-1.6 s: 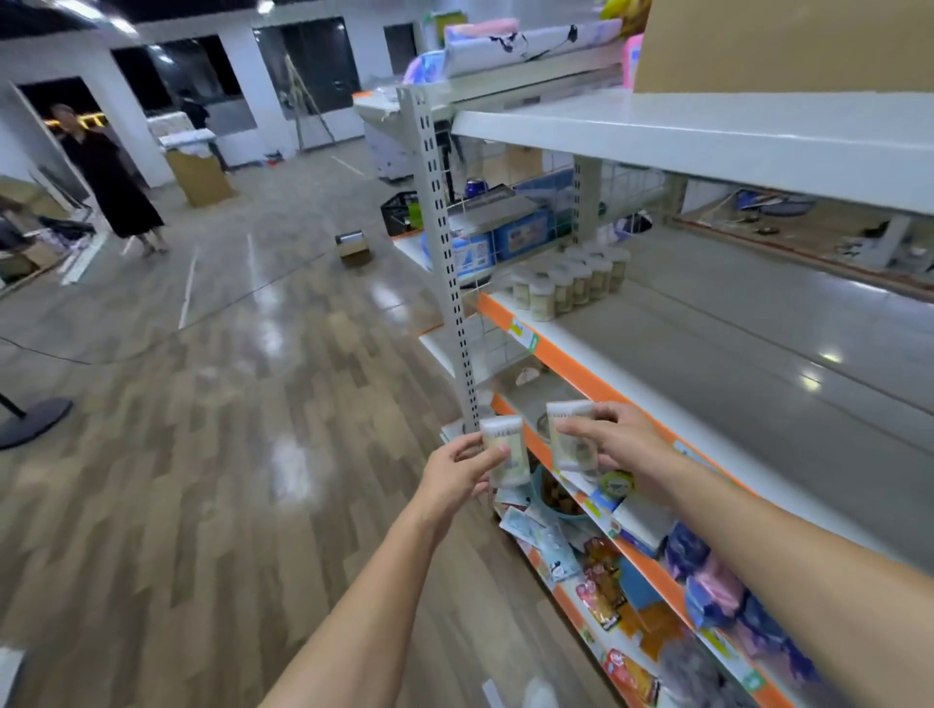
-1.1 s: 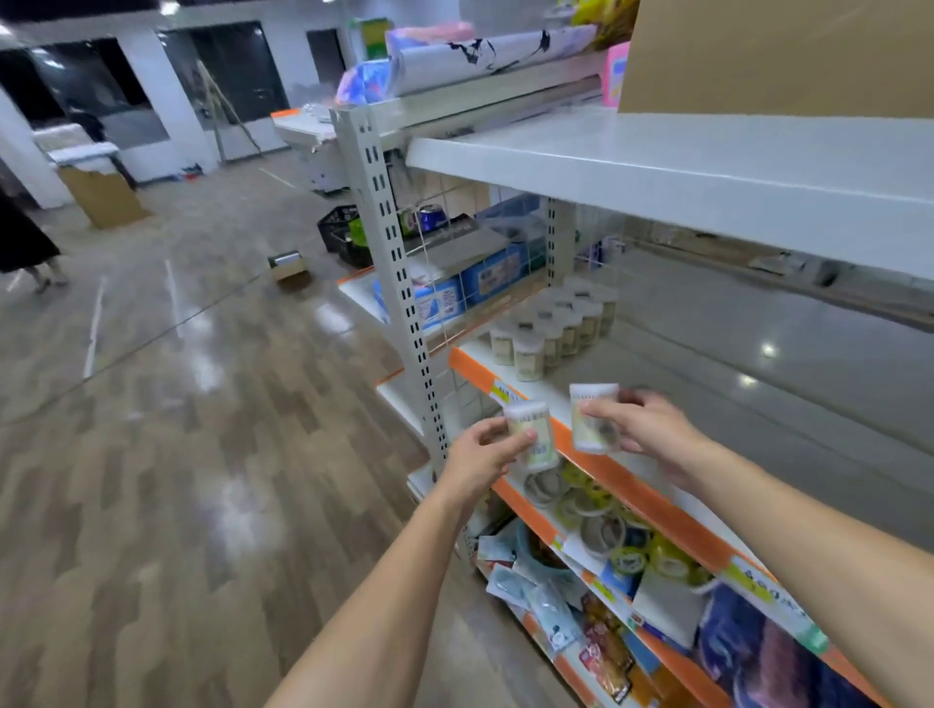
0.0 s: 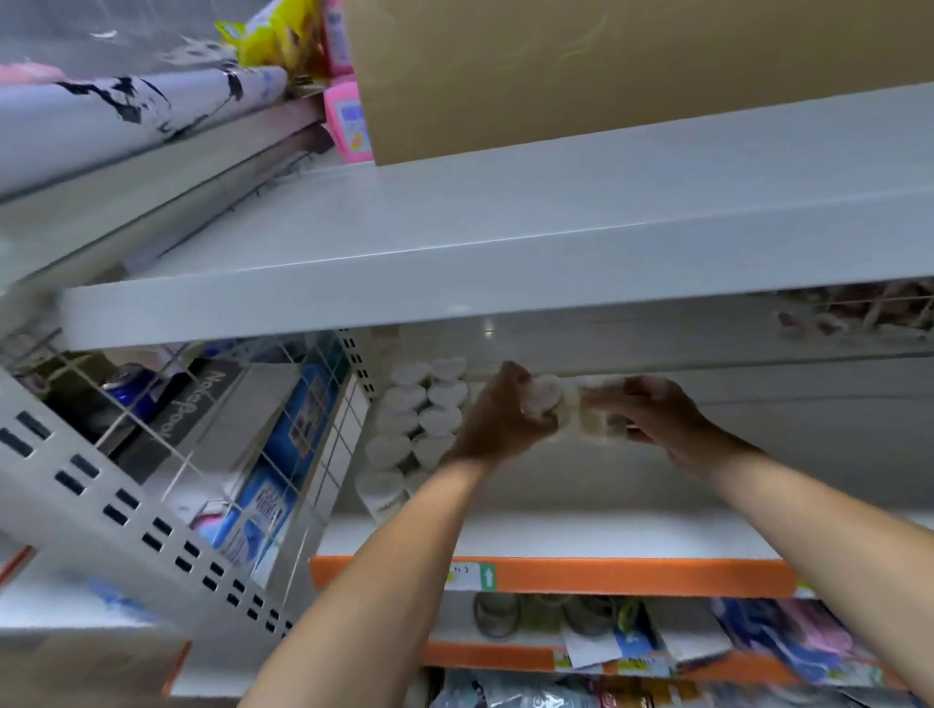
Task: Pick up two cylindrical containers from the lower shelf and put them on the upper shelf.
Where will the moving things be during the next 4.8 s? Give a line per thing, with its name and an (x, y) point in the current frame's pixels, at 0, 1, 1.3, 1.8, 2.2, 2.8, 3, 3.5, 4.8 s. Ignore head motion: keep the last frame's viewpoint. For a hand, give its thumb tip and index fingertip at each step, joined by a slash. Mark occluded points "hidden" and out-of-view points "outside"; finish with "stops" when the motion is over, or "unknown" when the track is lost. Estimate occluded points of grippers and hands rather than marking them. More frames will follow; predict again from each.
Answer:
white-lidded cotton swab container: (541, 401) (493, 371) (487, 374) (486, 374) (490, 370) (487, 374) (487, 374) hidden hidden
white-lidded cotton swab container: (600, 409) (534, 377) (526, 373) (524, 373) (525, 374) (522, 376) (522, 376) (522, 376) hidden
left hand: (556, 417)/(528, 385) (503, 378)/(481, 345) (497, 381)/(477, 347) (494, 380)/(475, 347) (510, 383)/(481, 328) (682, 419)/(674, 406) (779, 449)/(760, 440) outside outside
right hand: (586, 399)/(588, 393) (521, 390)/(540, 362) (515, 386)/(528, 360) (514, 386)/(529, 360) (512, 384)/(546, 354) (700, 411)/(702, 425) (813, 448)/(803, 454) outside outside

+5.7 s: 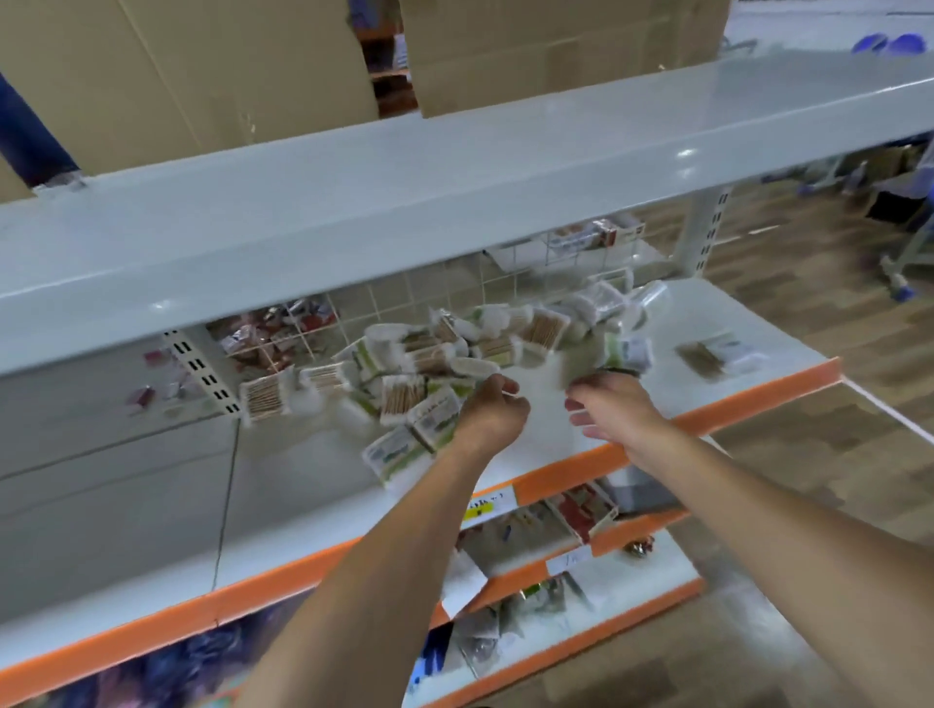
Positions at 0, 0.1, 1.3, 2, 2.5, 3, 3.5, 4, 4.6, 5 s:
white-lidded cotton swab container: hidden hidden (456, 329) (493, 324) (467, 314) (467, 322) (461, 343) (371, 426) (156, 588) outside
white-lidded cotton swab container: hidden hidden (504, 317) (545, 299) (550, 326) (540, 321) (522, 331) (434, 385) (233, 512) (46, 652)
left hand: (522, 399)/(519, 390) (504, 388)/(505, 377) (500, 365)/(484, 331) (499, 320)/(490, 317) (456, 277)/(465, 298) (485, 307)/(468, 315) (469, 340)/(464, 336) (376, 412)/(352, 423) (153, 570)/(126, 586) outside
right hand: (569, 392)/(565, 397) (550, 381)/(547, 383) (504, 335)/(503, 302) (562, 271)/(553, 284) (552, 283)/(529, 313) (525, 307)/(517, 315) (511, 327)/(508, 329) (422, 384)/(422, 384) (211, 513)/(216, 500) (23, 660)/(37, 631)

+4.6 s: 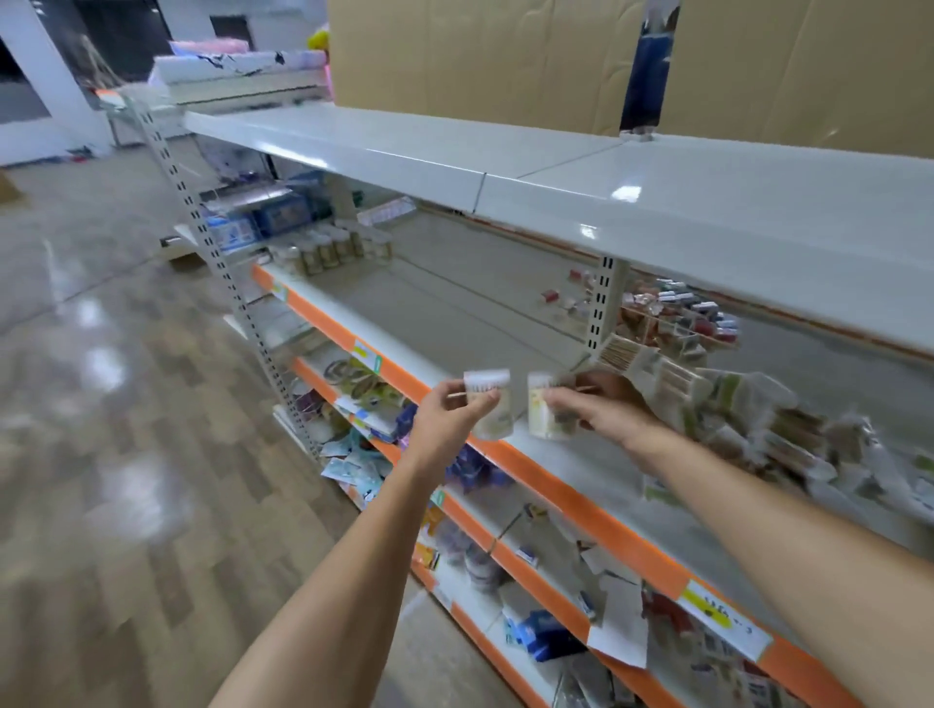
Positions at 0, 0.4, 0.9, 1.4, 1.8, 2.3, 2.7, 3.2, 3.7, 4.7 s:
white-lidded cotton swab container: (489, 403) (382, 388) (286, 377) (249, 350) (264, 311) (262, 280) (284, 271) (321, 255) (349, 241) (358, 243)
white-lidded cotton swab container: (550, 404) (437, 384) (338, 368) (296, 331) (305, 297) (293, 274) (312, 264) (349, 265) (352, 249) (365, 250)
left hand: (496, 393)/(480, 388) (384, 379)/(374, 375) (285, 365)/(275, 367) (248, 338)/(238, 343) (264, 301)/(255, 305) (261, 271)/(259, 261) (281, 268)/(282, 255) (317, 254)/(321, 237) (341, 242)/(346, 228) (350, 244)/(355, 227)
right hand: (542, 393)/(548, 389) (429, 378)/(440, 371) (322, 360)/(344, 359) (286, 325)/(296, 320) (296, 293)/(305, 287) (281, 264)/(301, 267) (302, 257)/(319, 258) (342, 265)/(354, 257) (345, 250)/(356, 244) (356, 255)/(373, 243)

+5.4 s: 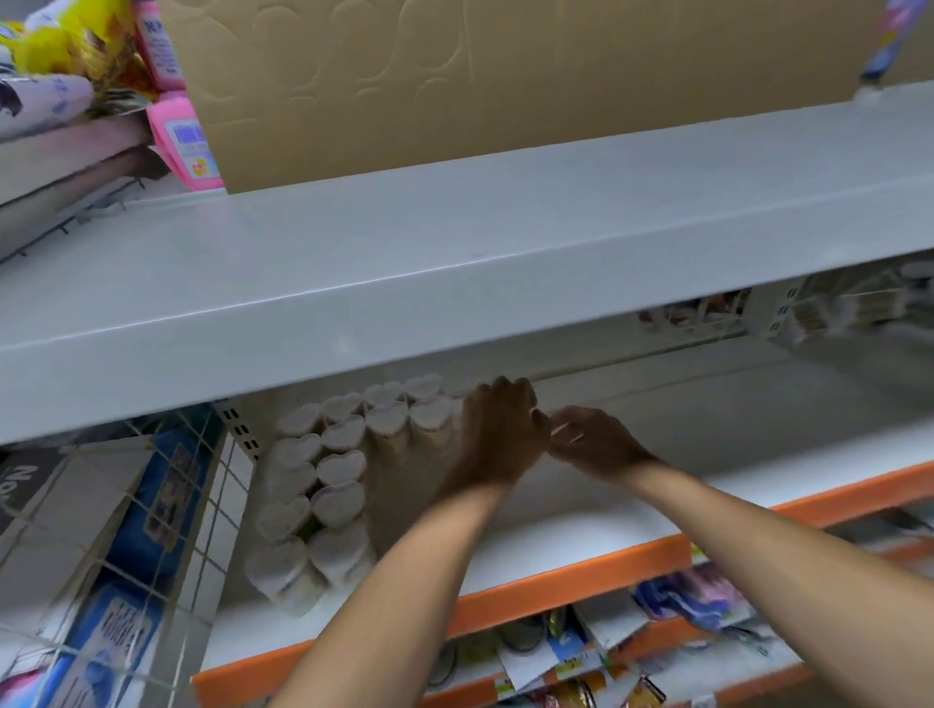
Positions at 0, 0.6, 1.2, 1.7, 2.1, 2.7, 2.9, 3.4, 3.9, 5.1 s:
left hand: (538, 407)/(531, 399) (794, 469)/(767, 487) outside outside outside outside outside outside outside outside
right hand: (547, 444)/(546, 430) (829, 483)/(827, 481) outside outside outside outside outside outside outside outside

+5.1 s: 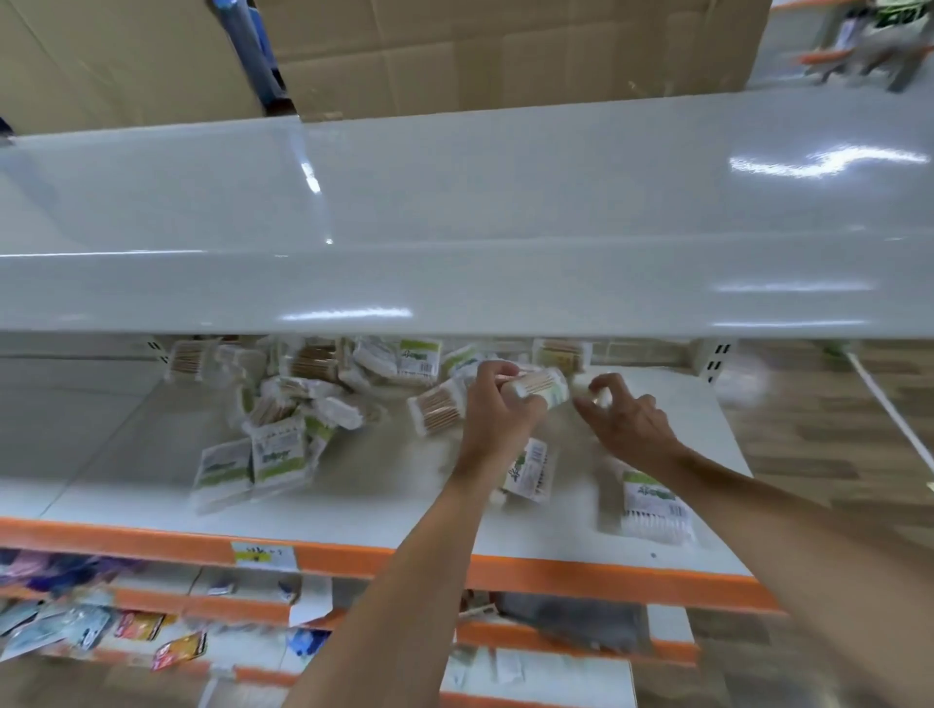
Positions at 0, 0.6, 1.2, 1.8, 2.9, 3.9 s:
white-lidded cotton swab container: (537, 388) (525, 403) (494, 400) (350, 432) outside outside
white-lidded cotton swab container: (591, 390) (597, 398) (557, 399) (401, 421) outside outside
left hand: (539, 398)/(522, 371) (509, 350)/(520, 368) (513, 392)/(501, 388) (362, 426)/(335, 405) outside outside
right hand: (580, 406)/(580, 396) (588, 411)/(592, 395) (541, 400)/(548, 389) (389, 431)/(402, 416) outside outside

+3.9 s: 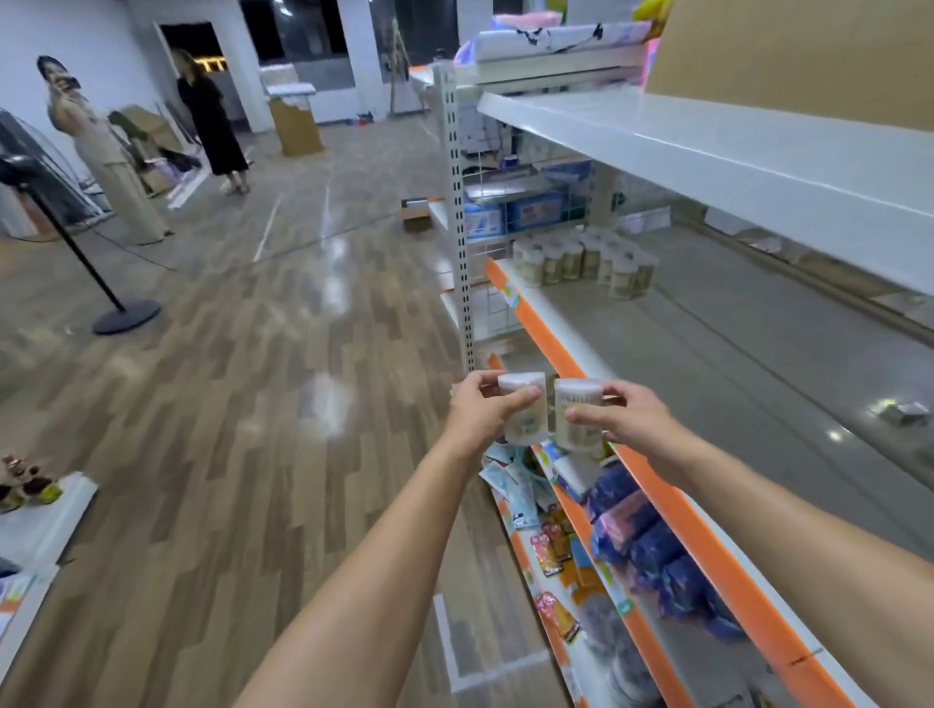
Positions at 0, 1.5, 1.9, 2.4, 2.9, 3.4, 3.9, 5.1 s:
white-lidded cotton swab container: (522, 407) (568, 269) (588, 267) (593, 264) (594, 263) (588, 263) (588, 263) hidden
white-lidded cotton swab container: (578, 413) (585, 265) (581, 258) (584, 259) (583, 253) (586, 257) (590, 260) hidden
left hand: (537, 390)/(506, 376) (565, 266)/(570, 251) (581, 262)/(591, 253) (584, 257)/(596, 250) (584, 259)/(592, 251) (602, 265)/(621, 255) (669, 357)/(692, 360) outside
right hand: (566, 415)/(575, 396) (586, 289)/(612, 282) (587, 288)/(612, 278) (585, 297)/(611, 288) (587, 289)/(611, 283) (605, 295)/(620, 298) (675, 401)/(690, 394) outside

